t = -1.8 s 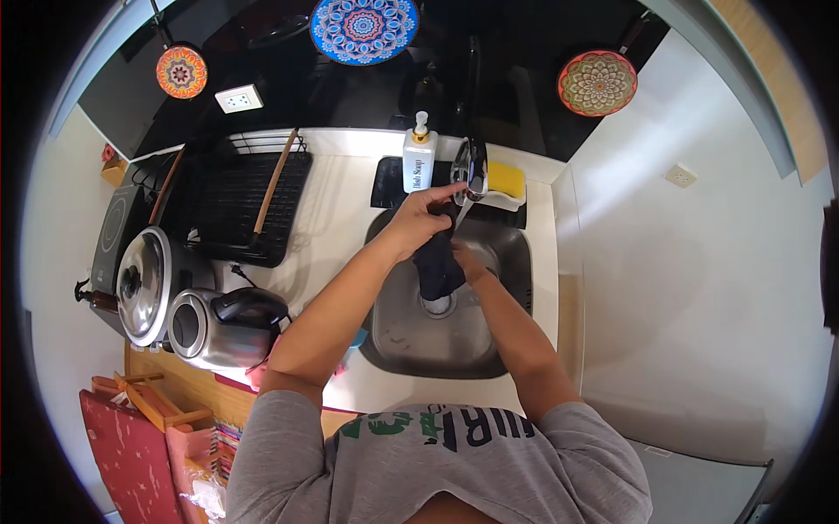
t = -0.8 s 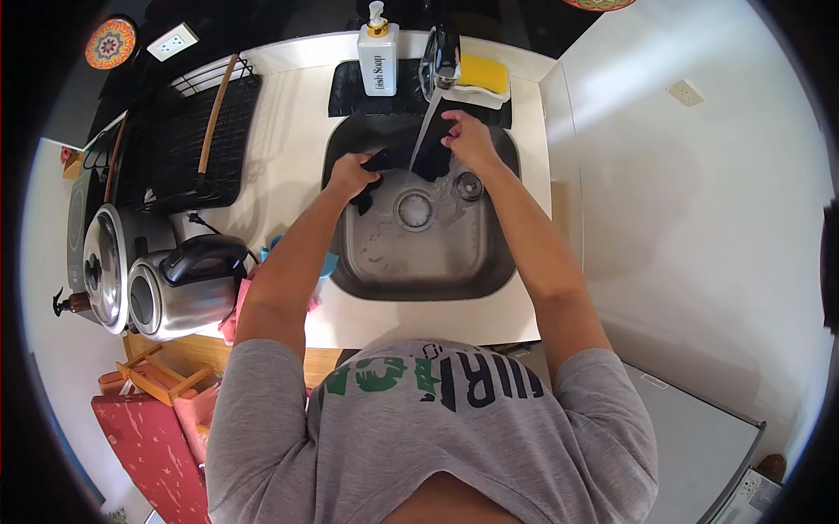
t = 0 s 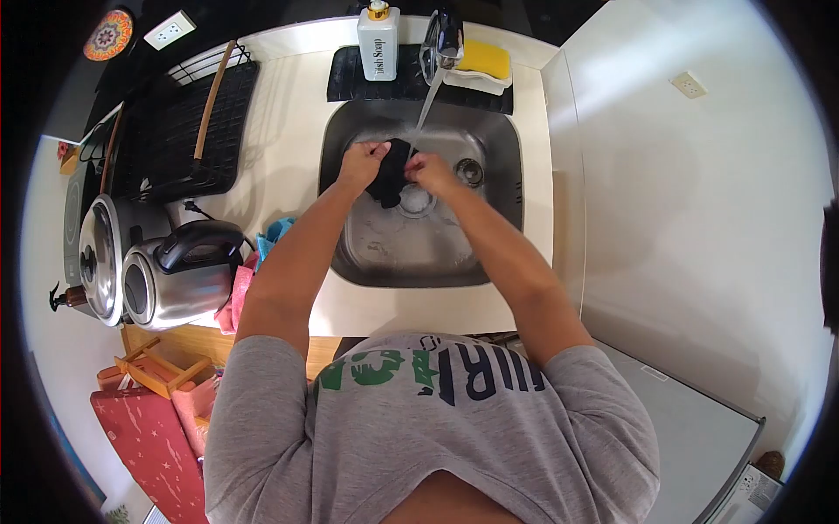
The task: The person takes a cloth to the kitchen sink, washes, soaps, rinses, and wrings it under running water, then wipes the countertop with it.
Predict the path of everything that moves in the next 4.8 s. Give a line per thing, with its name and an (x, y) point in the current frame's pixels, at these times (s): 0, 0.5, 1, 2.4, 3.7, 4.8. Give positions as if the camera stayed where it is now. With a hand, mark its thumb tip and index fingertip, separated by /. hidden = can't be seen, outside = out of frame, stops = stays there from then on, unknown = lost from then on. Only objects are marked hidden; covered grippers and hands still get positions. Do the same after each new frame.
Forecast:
dark navy cloth: (391, 173) (390, 168) (405, 163) (369, 136) (380, 167) (447, 142)
left hand: (387, 148)/(382, 145) (383, 145)/(368, 109) (402, 140)/(392, 134) (375, 110)/(372, 103) (392, 123)/(375, 123) (475, 121)/(457, 113)
right hand: (406, 175)/(406, 164) (420, 159)/(422, 157) (422, 107)/(422, 101) (423, 92)/(413, 95) (418, 133)/(410, 140) (469, 117)/(461, 94)

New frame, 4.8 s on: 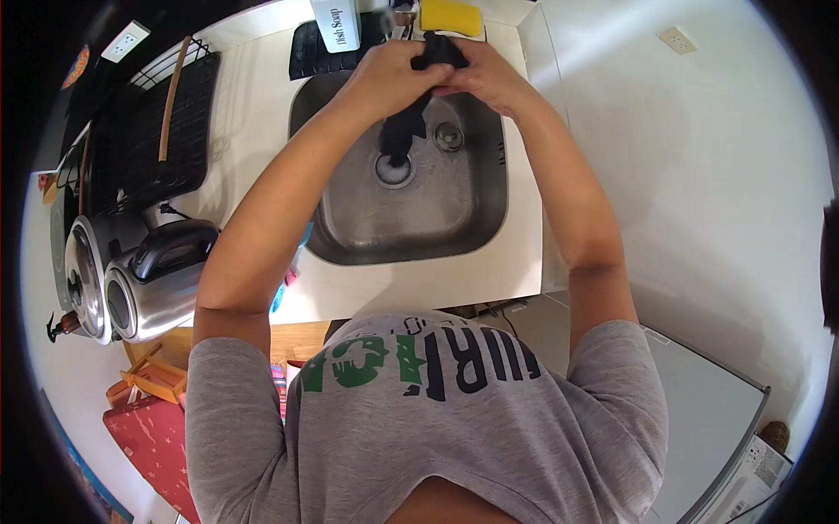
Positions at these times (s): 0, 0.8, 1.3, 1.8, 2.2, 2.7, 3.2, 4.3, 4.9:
dark navy cloth: (414, 105) (499, 67) (463, 56) (427, 99) (391, 154) (379, 160) (413, 194) (401, 178) (399, 193)
left hand: (442, 79)/(422, 73) (425, 65)/(429, 56) (443, 101)/(420, 48) (391, 119)/(373, 88) (384, 158)/(370, 116) (353, 142)/(381, 145) (420, 184)/(422, 162) (405, 162)/(403, 142) (389, 135)/(401, 130)
right hand: (436, 76)/(426, 52) (558, 8)/outside outside (467, 85)/(476, 66) (408, 148)/(404, 149) (411, 148)/(393, 149) (424, 165)/(400, 173) (419, 172)/(413, 179) (379, 187)/(374, 185)

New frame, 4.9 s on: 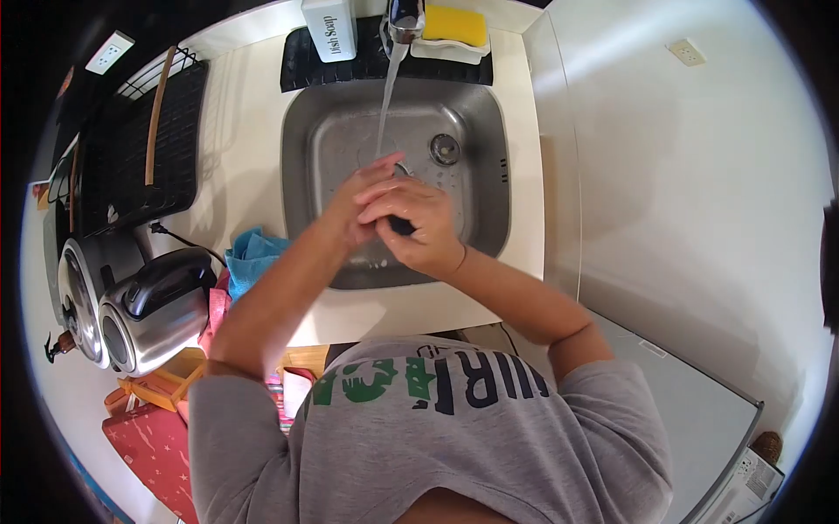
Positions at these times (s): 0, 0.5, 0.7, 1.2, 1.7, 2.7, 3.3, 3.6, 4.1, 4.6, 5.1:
dark navy cloth: (400, 224) hidden hidden hidden (403, 212) (386, 221) (302, 235) (304, 234) (332, 221) (284, 167) (232, 243)
metal sink strainer: (444, 149) (444, 149) (444, 149) (444, 149) (444, 149) (444, 149) (439, 139) (392, 175) (391, 179) stops
light blue cloth: (253, 259) (253, 259) (253, 259) (253, 259) (253, 259) (253, 259) (253, 259) (253, 259) (253, 259) (242, 280) (219, 317)
pink cloth: (216, 314) (216, 314) (216, 314) (216, 314) (216, 314) (216, 314) (216, 314) (216, 314) (216, 314) (216, 314) (201, 353)
left hand: (388, 159)/(401, 151) (428, 203)/(443, 206) (419, 205)/(433, 205) (402, 221)/(408, 216) (381, 168)/(401, 179) (366, 186)/(389, 188) (283, 209)/(305, 202) (279, 205)/(304, 199) (303, 202)/(329, 195) (281, 277)/(262, 238) (231, 330)/(204, 312)
right hand: (380, 222)/(374, 222) (358, 257)/(355, 248) (358, 247)/(353, 236) (346, 261)/(343, 257) (412, 235)/(399, 201) (387, 195)/(382, 173) (439, 141)/(443, 140) (392, 172)/(396, 169) (378, 165)/(373, 176) (269, 167)/(292, 121) (250, 277)/(227, 251)

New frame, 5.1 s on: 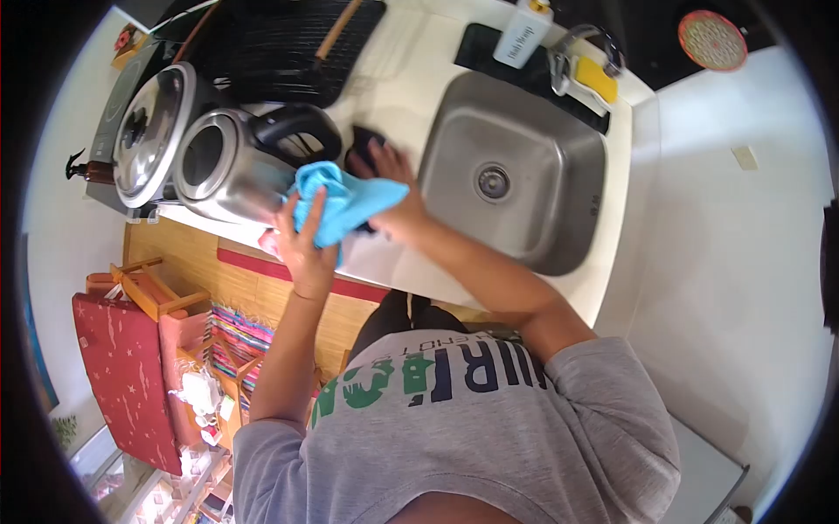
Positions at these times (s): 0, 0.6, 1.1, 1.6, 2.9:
dark navy cloth: (367, 155) (586, 261) (652, 310) (645, 178) (642, 127)
light blue cloth: (338, 203) (381, 194) stops
pink cloth: (273, 241) (300, 237) (305, 236) stops
left hand: (336, 225)/(330, 188) (375, 218)/(375, 185) (375, 216)/(375, 184) (381, 212)/(372, 177) (382, 208)/(370, 174)
right hand: (366, 194)/(359, 159) (596, 258)/(614, 239) (667, 311)/(669, 297) (661, 162)/(646, 159) (648, 117)/(647, 102)

